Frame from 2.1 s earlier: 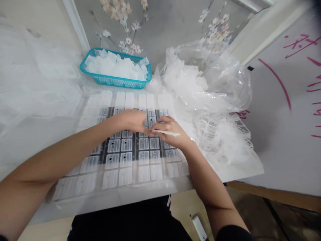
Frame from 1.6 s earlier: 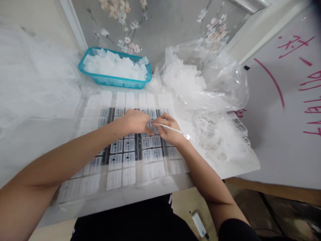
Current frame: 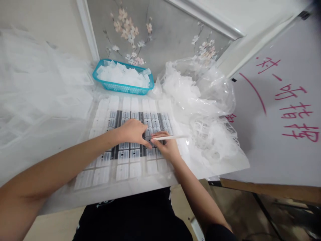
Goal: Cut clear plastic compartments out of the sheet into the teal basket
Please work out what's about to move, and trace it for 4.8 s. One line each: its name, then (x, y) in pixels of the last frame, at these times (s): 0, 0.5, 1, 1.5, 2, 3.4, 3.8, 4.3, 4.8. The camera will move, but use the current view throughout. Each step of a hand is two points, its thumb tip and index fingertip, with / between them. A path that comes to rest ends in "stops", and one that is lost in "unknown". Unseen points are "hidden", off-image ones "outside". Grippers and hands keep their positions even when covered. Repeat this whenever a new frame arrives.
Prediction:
white pen-shaped craft knife: (168, 138) (165, 151) (178, 130) (176, 135) (173, 147) (165, 158) (171, 163) (180, 145) (180, 149)
left hand: (150, 146)/(142, 133) (149, 144)/(141, 134) (150, 147)/(141, 133) (150, 146)/(141, 133) (154, 141)/(149, 134) (149, 153)/(143, 142) (152, 155)/(143, 144) (151, 153)/(149, 147) (152, 150)/(155, 149)
right hand: (151, 140)/(151, 139) (152, 140)/(147, 143) (164, 130)/(162, 131) (162, 137)/(160, 137) (162, 140)/(157, 139) (153, 153)/(150, 153) (157, 150)/(149, 152) (169, 145)/(166, 145) (164, 150)/(162, 149)

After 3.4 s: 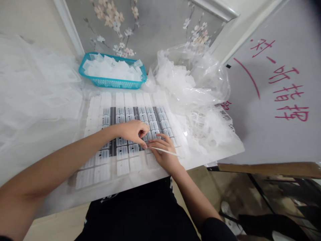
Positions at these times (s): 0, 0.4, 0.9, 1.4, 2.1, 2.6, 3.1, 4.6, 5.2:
white pen-shaped craft knife: (164, 151) (169, 155) (177, 137) (178, 140) (184, 151) (182, 152) (184, 153) (205, 159) (197, 160)
left hand: (147, 147)/(140, 137) (150, 149)/(141, 139) (148, 147)/(146, 141) (149, 144)/(153, 142) (150, 159)/(158, 145) (150, 160)/(157, 148) (148, 175)/(158, 161) (147, 180)/(161, 160) (162, 154)/(154, 153)
right hand: (151, 147)/(147, 147) (155, 143)/(147, 146) (166, 138)/(163, 138) (162, 142)/(160, 141) (167, 142)/(161, 140) (167, 154)/(166, 153) (166, 155)/(164, 154) (179, 148)/(177, 144) (175, 151)/(173, 146)

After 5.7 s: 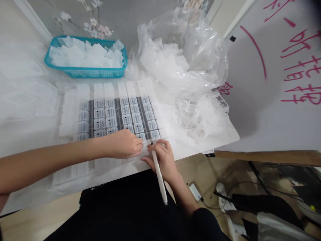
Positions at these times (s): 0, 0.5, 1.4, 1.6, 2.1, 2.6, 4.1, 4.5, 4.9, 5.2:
white pen-shaped craft knife: (159, 174) (158, 173) (161, 170) (163, 170) (166, 174) (173, 160) (150, 165) (155, 165) (172, 138) (180, 143)
left hand: (140, 149)/(135, 149) (141, 148)/(137, 148) (139, 145)/(134, 149) (139, 145)/(134, 148) (141, 136)/(137, 140) (125, 133)/(124, 134) (119, 158)/(122, 158) (123, 157)/(126, 158) (124, 158)/(129, 158) (127, 154)/(127, 156)
right hand: (144, 157)/(147, 151) (145, 154)/(148, 151) (144, 156)/(148, 149) (144, 153)/(148, 150) (146, 153)/(149, 154) (156, 145)/(150, 141) (132, 155)/(124, 152) (134, 151)/(126, 152) (150, 138)/(147, 137) (162, 144)/(160, 143)

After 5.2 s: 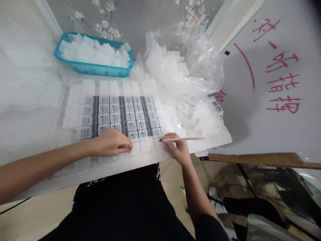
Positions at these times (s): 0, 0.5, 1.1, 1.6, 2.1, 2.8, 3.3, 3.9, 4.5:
white pen-shaped craft knife: (182, 139) (178, 146) (202, 136) (190, 134) (190, 151) (186, 125) (181, 130) (188, 136) (199, 124)
left hand: (131, 148)/(130, 151) (149, 143)/(151, 141) (154, 149)/(157, 145) (156, 149)/(164, 143) (157, 149)/(164, 142) (158, 149)/(166, 136) (159, 147)/(163, 134) (161, 146)/(165, 132) (164, 134)/(165, 130)
right hand: (164, 140)/(162, 139) (163, 143)/(159, 142) (177, 132)/(173, 131) (174, 138)/(172, 136) (174, 142)/(167, 139) (172, 127)/(170, 126) (169, 130)/(166, 128) (172, 128)/(168, 127) (181, 120)/(180, 117)

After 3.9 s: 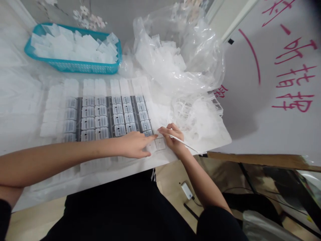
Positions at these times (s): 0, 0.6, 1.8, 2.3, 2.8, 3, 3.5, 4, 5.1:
white pen-shaped craft knife: (181, 141) (193, 128) (173, 152) (177, 150) (172, 149) (171, 149) (171, 146) (168, 159) (167, 123)
left hand: (151, 153)/(157, 135) (154, 140)/(156, 134) (157, 132)/(151, 135) (153, 109)/(150, 112) (141, 133)/(140, 134) (141, 132)/(142, 133) (141, 133)/(142, 135) (141, 137)/(146, 137) (139, 130)/(143, 128)
right hand: (164, 133)/(158, 131) (173, 124)/(172, 121) (161, 136)/(160, 131) (165, 136)/(164, 130) (154, 140)/(148, 134) (153, 139)/(147, 135) (153, 139)/(147, 135) (152, 140)/(145, 133) (149, 123)/(146, 121)

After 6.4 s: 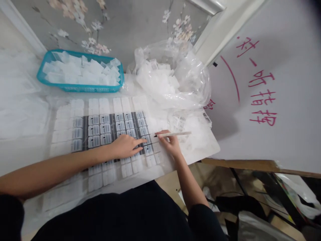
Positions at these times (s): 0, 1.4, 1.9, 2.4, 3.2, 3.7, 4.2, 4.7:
white pen-shaped craft knife: (173, 135) (172, 135) (170, 150) (174, 140) (168, 122) (165, 133) (170, 136) (176, 125)
left hand: (141, 147)/(146, 140) (143, 149)/(146, 141) (149, 149)/(153, 139) (150, 148)/(153, 140) (150, 144)/(151, 132) (150, 143)/(151, 132) (150, 143)/(151, 131) (151, 139)/(154, 135)
right hand: (160, 135)/(157, 133) (159, 137)/(156, 134) (159, 141)/(152, 137) (161, 131)/(157, 129) (156, 125)/(153, 124) (153, 129)/(149, 128) (158, 127)/(152, 125) (164, 122)/(161, 120)

